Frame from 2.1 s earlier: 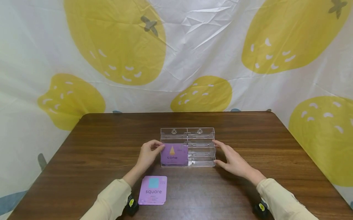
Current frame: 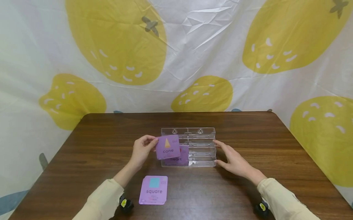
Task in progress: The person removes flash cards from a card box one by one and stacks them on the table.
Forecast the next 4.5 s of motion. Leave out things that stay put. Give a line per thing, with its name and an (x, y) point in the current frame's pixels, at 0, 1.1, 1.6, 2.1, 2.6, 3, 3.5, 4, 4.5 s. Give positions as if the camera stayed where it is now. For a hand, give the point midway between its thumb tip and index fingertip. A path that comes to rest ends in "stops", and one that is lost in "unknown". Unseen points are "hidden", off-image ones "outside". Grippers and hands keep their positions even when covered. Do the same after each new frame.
purple cone flash card: (168, 147) (161, 161) (158, 170) (156, 177) (155, 184) (154, 187) stops
left hand: (160, 138) (154, 151) (152, 158) (151, 163) (152, 169) (151, 171) (152, 172) (151, 173) (148, 172)

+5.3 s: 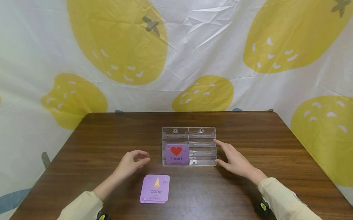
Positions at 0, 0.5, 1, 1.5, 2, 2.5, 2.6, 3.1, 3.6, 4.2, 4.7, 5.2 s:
left hand: (153, 155) (161, 149) (168, 149) (170, 147) (170, 145) (172, 146) (172, 146) (172, 147) (171, 146) (168, 143) (168, 140) (169, 137)

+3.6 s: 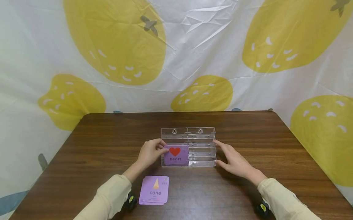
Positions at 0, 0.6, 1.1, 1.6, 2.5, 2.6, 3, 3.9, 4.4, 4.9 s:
purple heart flash card: (175, 156) (174, 155) (173, 152) (174, 149) (171, 153) (170, 154) (164, 161) (155, 176) (153, 182) (153, 188)
left hand: (170, 146) (167, 143) (167, 141) (168, 137) (163, 140) (162, 141) (157, 147) (150, 159) (149, 164) (149, 170)

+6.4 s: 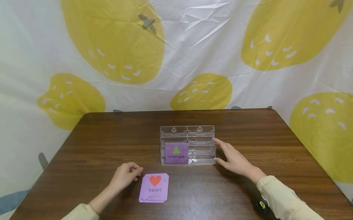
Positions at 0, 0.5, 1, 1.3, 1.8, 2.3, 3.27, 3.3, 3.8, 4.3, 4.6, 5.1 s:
left hand: (146, 167) (154, 158) (159, 154) (162, 152) (168, 149) (170, 144) (170, 145) (170, 145) (171, 146) (170, 144) stops

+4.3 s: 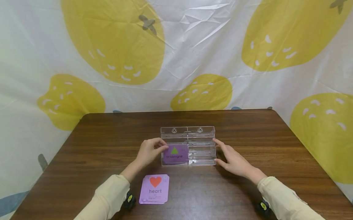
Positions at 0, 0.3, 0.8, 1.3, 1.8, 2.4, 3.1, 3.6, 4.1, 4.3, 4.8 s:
purple triangle flash card: (175, 154) (174, 153) (175, 153) (173, 151) (172, 148) (172, 143) (167, 152) (161, 157) (157, 165) (156, 168) (152, 175)
left hand: (170, 144) (169, 144) (169, 143) (168, 140) (166, 136) (166, 133) (159, 139) (154, 146) (151, 151) (150, 154) (148, 160)

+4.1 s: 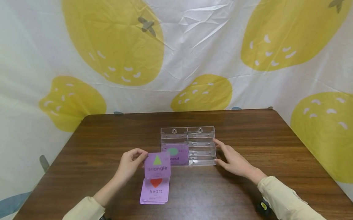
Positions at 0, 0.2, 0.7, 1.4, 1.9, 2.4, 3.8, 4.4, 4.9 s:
purple triangle flash card: (157, 166) (156, 169) (152, 176) (155, 186) stops
left hand: (151, 152) (150, 155) (148, 160) (152, 170) (152, 172) (152, 171) (159, 153) (166, 148) (169, 147)

